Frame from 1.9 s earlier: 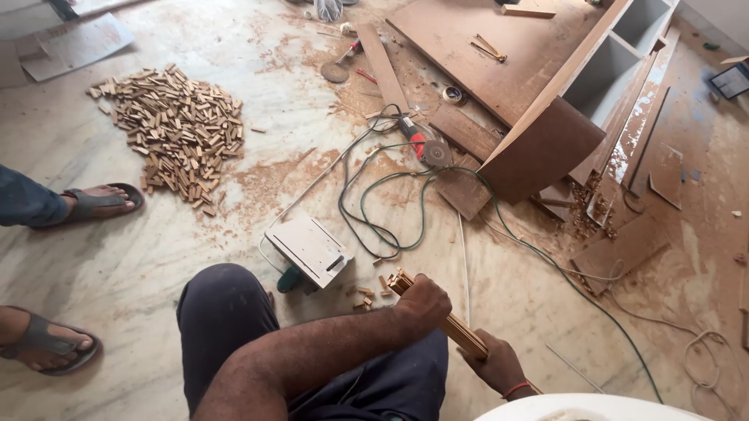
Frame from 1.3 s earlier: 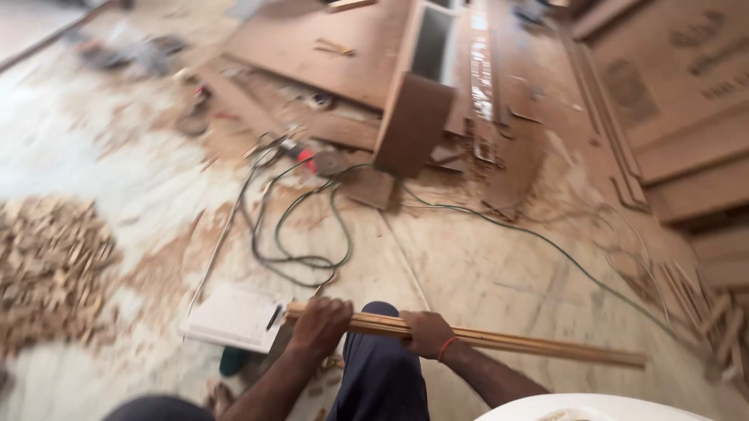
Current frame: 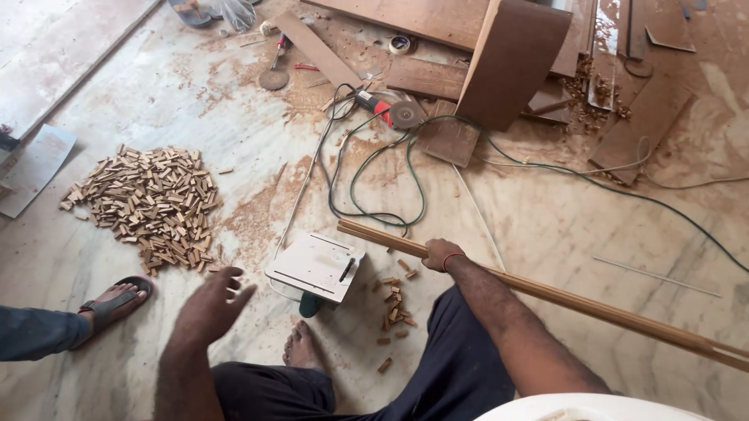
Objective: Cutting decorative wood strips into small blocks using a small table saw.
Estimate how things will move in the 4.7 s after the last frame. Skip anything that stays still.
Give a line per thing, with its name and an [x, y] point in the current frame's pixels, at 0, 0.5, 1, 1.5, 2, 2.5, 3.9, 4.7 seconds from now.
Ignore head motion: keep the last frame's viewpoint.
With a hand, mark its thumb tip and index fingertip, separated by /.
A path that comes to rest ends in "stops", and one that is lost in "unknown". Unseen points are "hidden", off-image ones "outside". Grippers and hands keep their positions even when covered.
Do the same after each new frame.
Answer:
bundle of long thin wood strips: [532, 289] [528, 316] [531, 328] [506, 325] [450, 304] [448, 303] [451, 336] [443, 316]
left hand: [257, 290]/[243, 276] [293, 298]/[283, 285] [297, 305]/[288, 297] [267, 345]/[262, 330] [315, 330]/[310, 307] [319, 334]/[311, 310] [319, 342]/[309, 317] [319, 346]/[312, 315]
right hand: [425, 262]/[430, 254] [424, 285]/[428, 278] [425, 298]/[429, 289] [427, 303]/[433, 295] [428, 303]/[435, 298] [425, 305]/[433, 298] [422, 342]/[429, 336] [429, 316]/[434, 309]

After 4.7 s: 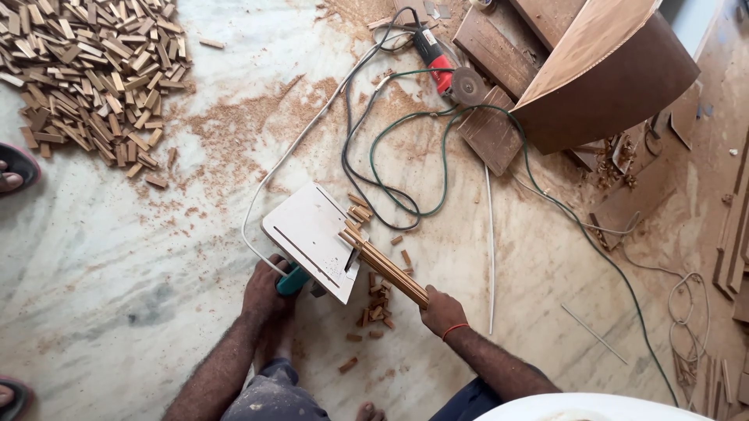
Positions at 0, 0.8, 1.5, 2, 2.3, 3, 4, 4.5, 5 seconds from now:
bundle of long thin wood strips: [435, 308] [458, 304] [476, 334] [480, 328] [498, 319] [471, 336] [431, 311] [409, 284] [489, 340]
left hand: [287, 298]/[288, 263] [259, 314]/[254, 298] [353, 273]/[358, 268] [370, 251]/[360, 254] [386, 313]/[376, 310] [416, 288]/[423, 287] [411, 286]/[416, 289] [402, 274]/[397, 268] [276, 340]/[269, 308]
right hand: [422, 303]/[427, 297] [439, 298]/[440, 290] [441, 325]/[442, 318] [444, 313]/[448, 307] [456, 291]/[457, 286] [419, 327]/[442, 310] [415, 330]/[435, 308] [414, 293]/[423, 279] [436, 312]/[438, 307]

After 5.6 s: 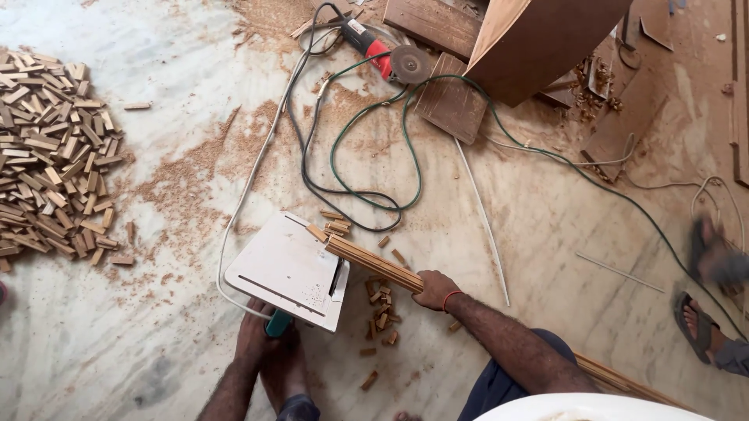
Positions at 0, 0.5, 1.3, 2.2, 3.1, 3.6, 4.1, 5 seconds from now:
bundle of long thin wood strips: [480, 312] [450, 307] [435, 323] [425, 292] [419, 314] [420, 292] [412, 289] [389, 280]
right hand: [416, 295]/[418, 287] [411, 300]/[413, 292] [408, 323]/[410, 318] [402, 296]/[400, 286] [396, 317]/[397, 309] [405, 300]/[405, 291] [405, 302]/[408, 295] [381, 293]/[384, 284]

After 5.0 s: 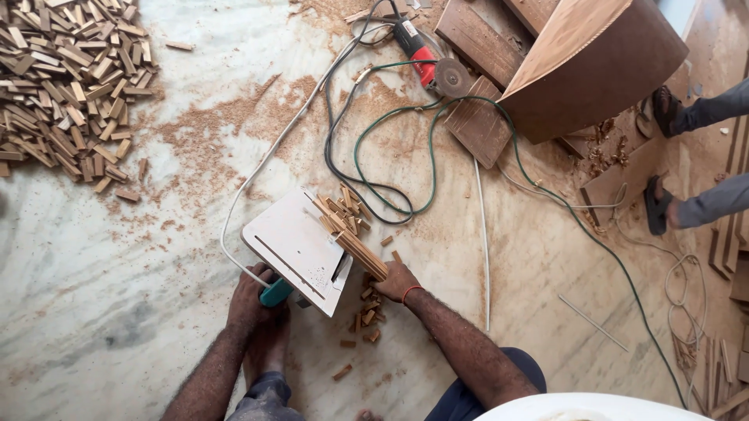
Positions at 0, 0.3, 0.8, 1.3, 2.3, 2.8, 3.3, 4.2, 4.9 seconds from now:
bundle of long thin wood strips: [384, 274] [383, 273] [378, 285] [391, 277] hidden hidden hidden [511, 277] [476, 269]
left hand: [282, 303]/[277, 273] [281, 303]/[276, 275] [285, 299]/[277, 274] [272, 312]/[261, 293] unknown

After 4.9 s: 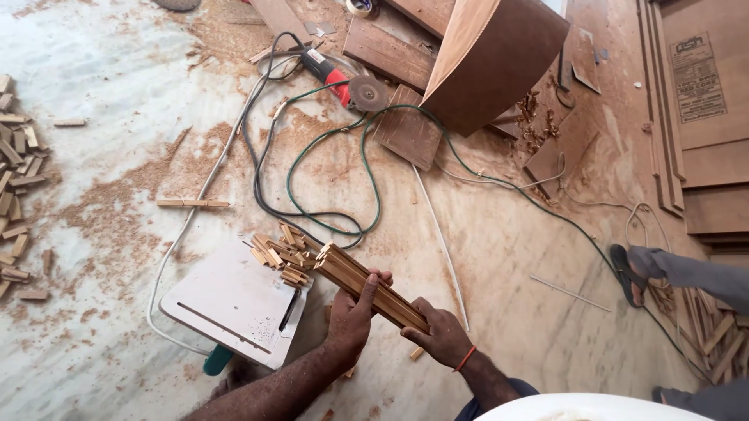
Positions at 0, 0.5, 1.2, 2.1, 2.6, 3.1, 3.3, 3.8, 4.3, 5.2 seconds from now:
bundle of long thin wood strips: [410, 318] [397, 316] [391, 314] [391, 320] [388, 295] [375, 312] [356, 305] [347, 305] [343, 316] [349, 305]
left hand: [372, 278]/[381, 276] [373, 269]/[380, 282] [368, 278]/[375, 274] [361, 269]/[368, 276] [366, 370]/[361, 355] [227, 389]/[206, 363] [229, 369]/[224, 337] [242, 358]/[232, 339] [243, 357]/[234, 336] [245, 357]/[234, 330]
right hand: [400, 330]/[414, 314] [396, 335]/[411, 314] [382, 340]/[392, 318] [388, 326]/[401, 312] [396, 311]/[401, 297] [388, 331]/[389, 325] [377, 328]/[378, 314] [367, 327]/[370, 314] [364, 338]/[368, 327] [368, 327]/[371, 311]

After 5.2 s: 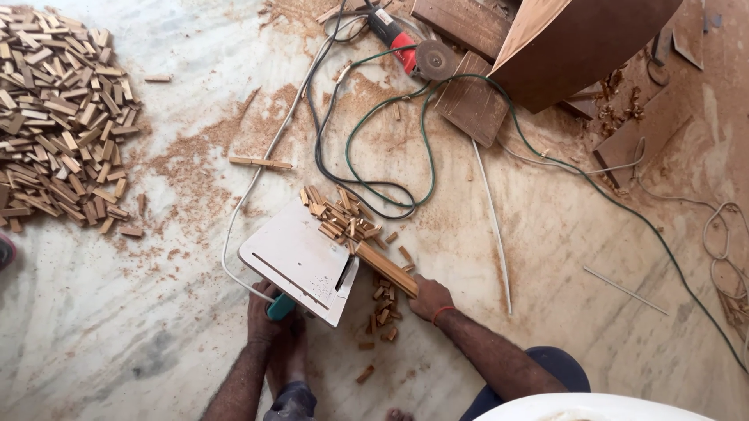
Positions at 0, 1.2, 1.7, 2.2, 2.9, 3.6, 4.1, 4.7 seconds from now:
bundle of long thin wood strips: [394, 275] [389, 291] [372, 259] [370, 271] [379, 270] [363, 259] [358, 284] [353, 345]
left hand: [295, 310]/[287, 285] [297, 312]/[286, 285] [297, 311]/[287, 286] [296, 312]/[283, 291] [296, 314]/[284, 291] [294, 312]/[282, 293] [289, 311]/[280, 297] [337, 353]/[334, 329]
right hand: [412, 300]/[416, 284] [402, 312]/[406, 298] [388, 287]/[392, 270] [384, 298]/[387, 279] [388, 291]/[391, 276] [372, 282]/[375, 264] [367, 301]/[366, 278] [351, 353]/[353, 334]

